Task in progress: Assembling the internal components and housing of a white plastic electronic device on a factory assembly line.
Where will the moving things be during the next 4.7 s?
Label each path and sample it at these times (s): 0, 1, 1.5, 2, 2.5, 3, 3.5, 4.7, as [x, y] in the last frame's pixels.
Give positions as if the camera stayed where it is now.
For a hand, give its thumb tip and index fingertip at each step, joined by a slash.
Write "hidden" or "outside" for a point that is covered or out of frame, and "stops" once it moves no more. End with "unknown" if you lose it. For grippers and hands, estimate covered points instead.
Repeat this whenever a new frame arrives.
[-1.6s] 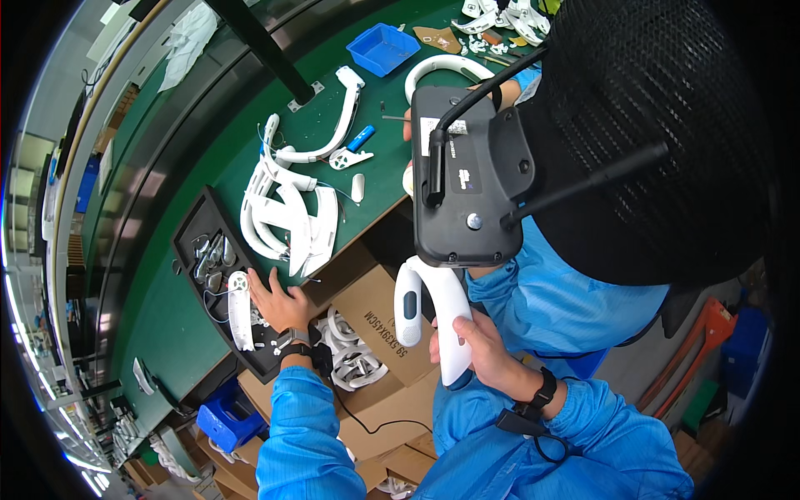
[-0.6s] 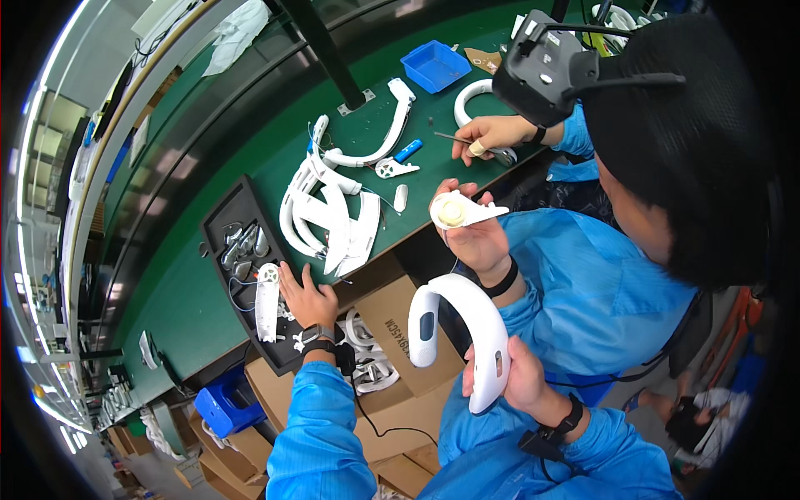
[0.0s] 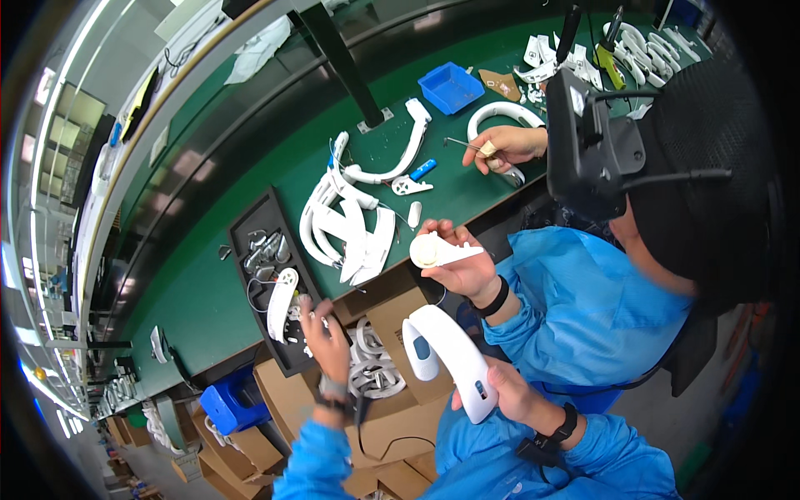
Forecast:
white U-shaped neck fan housing: [452, 347] [397, 347] [431, 407] outside outside outside outside outside
white wired fan motor module: [438, 251] [445, 261] [681, 436] outside outside outside outside outside
left hand: [331, 324]/[331, 313] [429, 360]/[428, 345] [497, 473]/[501, 451] outside outside outside unknown
right hand: [494, 365]/[451, 375] [482, 249]/[480, 253] [668, 358]/[662, 351] [717, 429]/[716, 414] outside outside outside outside

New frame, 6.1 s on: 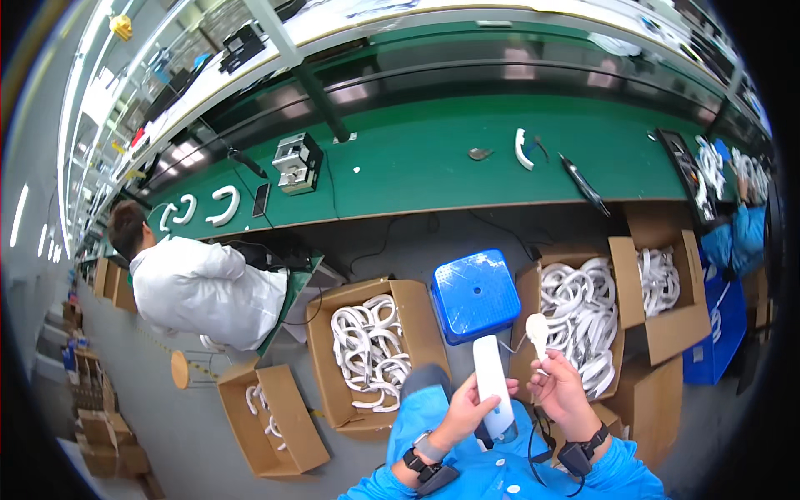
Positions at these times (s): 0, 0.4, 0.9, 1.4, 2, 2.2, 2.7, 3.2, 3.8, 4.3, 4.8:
white U-shaped neck fan housing: [491, 385] [517, 262] [485, 180] [479, 200] [479, 205] [474, 200] [475, 205] [472, 200] [472, 200] [446, 229] [441, 218]
white wired fan motor module: [538, 331] [563, 227] [525, 170] [515, 188] [523, 181] [510, 174] [512, 175] [510, 169] [502, 172] [490, 176] [493, 174]
left hand: [499, 397]/[499, 370] [526, 280]/[522, 250] [473, 175]/[497, 188] [477, 195]/[506, 194] [485, 194]/[505, 193] [480, 190]/[504, 194] [481, 192]/[503, 197] [480, 188]/[502, 195] [481, 189]/[500, 191] [437, 223]/[449, 238] [448, 251]/[456, 234]
right hand: [544, 360]/[544, 351] [574, 251]/[572, 247] [528, 184]/[528, 183] [526, 181]/[525, 185] [531, 178]/[529, 176] [523, 172]/[522, 171] [524, 175]/[522, 174] [523, 171]/[521, 170] [518, 175]/[516, 173] [501, 186]/[502, 185] [494, 190]/[493, 183]

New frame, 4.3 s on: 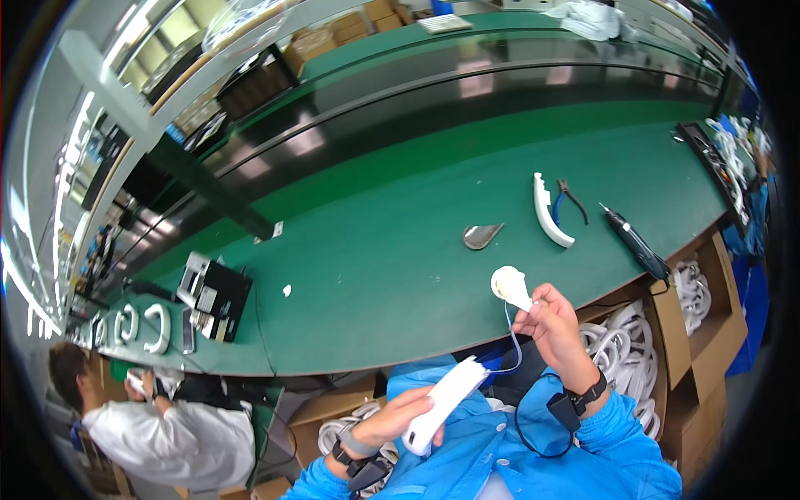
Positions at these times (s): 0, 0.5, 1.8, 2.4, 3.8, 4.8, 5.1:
white U-shaped neck fan housing: [448, 397] [438, 402] [482, 351] [474, 364] [468, 361] [473, 353] [477, 355]
white wired fan motor module: [510, 286] [523, 293] [502, 316] [484, 330] [473, 350] [467, 367] [471, 369]
left hand: [432, 399]/[454, 403] [459, 459]/[469, 424] [484, 373]/[504, 355] [465, 369]/[475, 339] [461, 365]/[452, 332] [444, 364]/[480, 350] [447, 367]/[482, 356]
right hand: [534, 303]/[533, 298] [529, 328]/[521, 307] [520, 328]/[514, 319] [506, 339]/[511, 331] [491, 350]/[489, 338] [573, 327]/[571, 326] [544, 345]/[535, 329]

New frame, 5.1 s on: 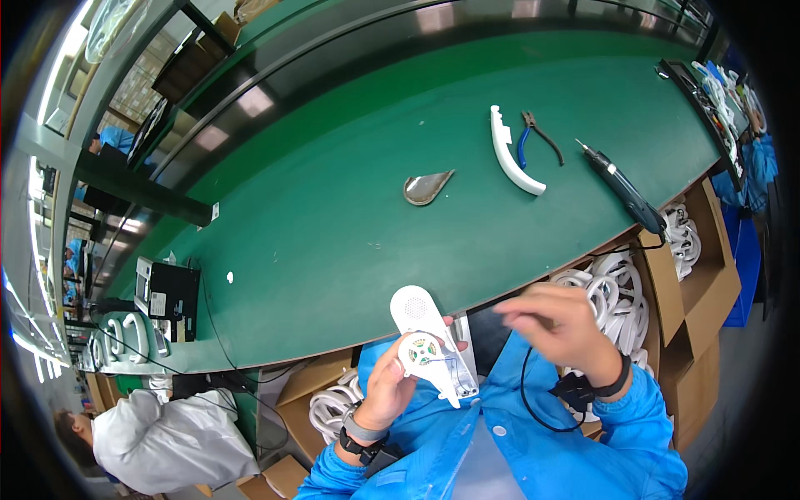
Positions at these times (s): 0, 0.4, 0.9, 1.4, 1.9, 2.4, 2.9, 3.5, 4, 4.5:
white U-shaped neck fan housing: [432, 340] [438, 349] [423, 340] [425, 338] [431, 341] [434, 347] [436, 344] [437, 344] [450, 340] [446, 341]
white wired fan motor module: [426, 357] [424, 360] [468, 392] [487, 356] [511, 310] [428, 322] [429, 321] [431, 321] [451, 316] [444, 313]
left hand: [394, 359]/[442, 337] [388, 354]/[428, 331] [411, 344]/[431, 326] [420, 343]/[424, 310] [433, 351]/[380, 294] [434, 349]/[416, 301] [434, 344]/[421, 300] [443, 341]/[430, 303] [460, 339]/[444, 301] [453, 341]/[437, 296]
right hand: [517, 325]/[503, 306] [438, 354]/[408, 345] [471, 347]/[459, 331] [496, 367]/[491, 359] [513, 354]/[503, 348] [451, 336]/[443, 329] [445, 331]/[439, 305] [444, 332]/[440, 303] [459, 330]/[457, 296] [452, 333]/[445, 288]

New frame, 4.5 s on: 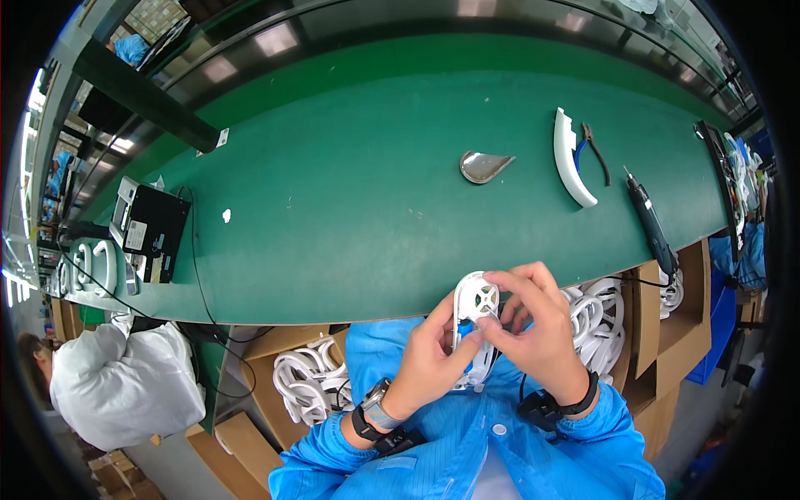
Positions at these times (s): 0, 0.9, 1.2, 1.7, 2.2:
left hand: [481, 333]/[471, 283] [462, 319]/[472, 285] [462, 321]/[468, 284] [459, 325]/[464, 285] [467, 326]/[463, 284]

